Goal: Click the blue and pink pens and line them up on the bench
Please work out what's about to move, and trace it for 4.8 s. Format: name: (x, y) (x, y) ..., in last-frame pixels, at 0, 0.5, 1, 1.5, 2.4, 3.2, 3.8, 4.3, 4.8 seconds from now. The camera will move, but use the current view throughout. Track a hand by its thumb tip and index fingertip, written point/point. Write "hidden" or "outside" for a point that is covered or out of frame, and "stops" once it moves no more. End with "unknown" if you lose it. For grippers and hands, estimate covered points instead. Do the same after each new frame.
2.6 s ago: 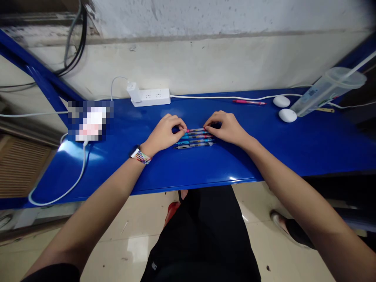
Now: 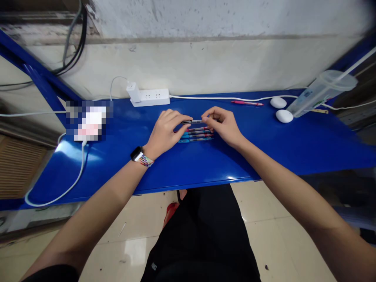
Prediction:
black and clear click pen: (197, 121) (196, 117) (193, 117) (193, 114) (192, 111) (193, 106) stops
left hand: (190, 125)/(192, 121) (184, 123)/(190, 117) (185, 123)/(185, 123) (181, 117)/(182, 120) (181, 114)/(178, 114) (172, 111)/(171, 105) stops
right hand: (201, 119)/(203, 121) (206, 115)/(207, 116) (206, 114)/(207, 114) (208, 112)/(208, 112) (209, 111)/(209, 110) (219, 104)/(220, 104) (222, 106)/(222, 103) stops

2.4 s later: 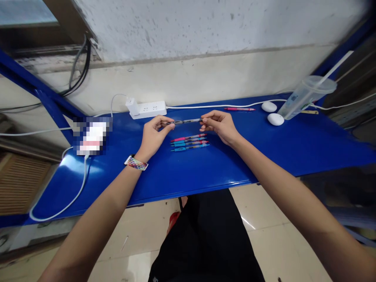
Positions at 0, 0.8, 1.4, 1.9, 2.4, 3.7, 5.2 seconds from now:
left hand: (176, 124)/(173, 124) (168, 122)/(167, 116) (168, 122)/(166, 117) (167, 122)/(166, 116) (170, 123)/(168, 117) (180, 127)/(176, 116) (180, 128)/(179, 123)
right hand: (202, 120)/(203, 119) (211, 113)/(212, 113) (214, 114)/(214, 112) (216, 114)/(215, 111) (214, 114)/(215, 112) (203, 119)/(205, 118) (206, 117)/(201, 115)

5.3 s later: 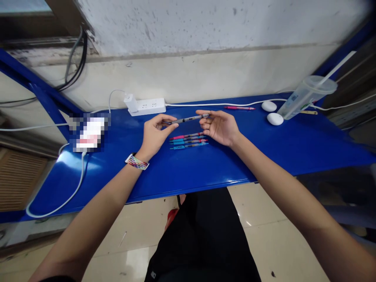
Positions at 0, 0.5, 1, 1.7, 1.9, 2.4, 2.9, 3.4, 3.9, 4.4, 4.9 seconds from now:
left hand: (179, 125)/(176, 120) (179, 124)/(176, 120) (179, 123)/(176, 118) (183, 125)/(178, 122) (183, 125)/(178, 123) (185, 126)/(181, 124) stops
right hand: (209, 112)/(197, 112) (208, 113)/(199, 107) (207, 114)/(198, 105) (212, 100)/(199, 106) (209, 104)/(199, 106) (210, 103)/(196, 108) (210, 105)/(198, 108) (211, 103)/(196, 109) (212, 105)/(199, 108) stops

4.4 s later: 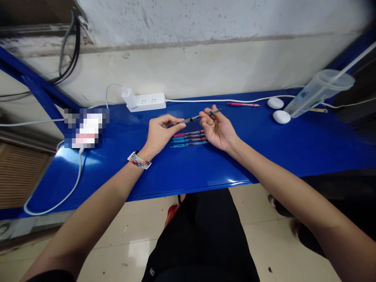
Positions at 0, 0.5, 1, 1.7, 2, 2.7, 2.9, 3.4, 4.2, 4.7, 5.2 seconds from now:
black and clear click pen: (194, 118) (195, 118) (194, 118) (194, 117) (194, 117) (195, 116) (195, 116) (189, 115) (190, 130) stops
left hand: (187, 126)/(184, 122) (188, 125)/(183, 122) (188, 125)/(184, 122) (188, 125)/(183, 122) (188, 125)/(183, 122) (187, 125)/(183, 122) (188, 125)/(183, 123) (182, 122)/(178, 118) (179, 131)/(181, 131) (180, 127)/(182, 127) (176, 119)/(180, 125)
right hand: (213, 103)/(200, 104) (214, 103)/(200, 104) (214, 104)/(201, 104) (216, 103)/(201, 102) (214, 108)/(202, 102) (218, 105)/(202, 102) (217, 107)/(203, 102) (205, 110)/(202, 107) (205, 128)/(199, 129) (205, 124)/(199, 122) (203, 125)/(196, 124)

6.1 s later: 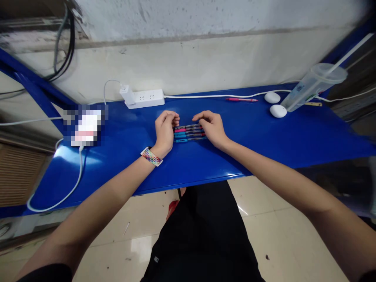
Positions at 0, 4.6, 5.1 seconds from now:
left hand: (174, 113)/(177, 119) (168, 223)/(175, 214) (174, 157)/(179, 152)

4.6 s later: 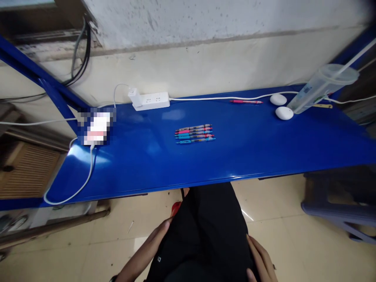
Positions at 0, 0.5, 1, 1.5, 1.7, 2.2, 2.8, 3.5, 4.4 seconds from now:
light blue click pen: (194, 136) (194, 136) (194, 136) (194, 136) (194, 136) (194, 136) (192, 132) (191, 109) (191, 112)
left hand: (171, 223)/(178, 215) (178, 157)/(182, 153) (174, 114)/(180, 117) (174, 114)/(183, 124) (175, 117)/(183, 127) (175, 120)/(182, 129) (190, 134)/(193, 132) (184, 112)/(185, 113) (180, 111)/(181, 118)

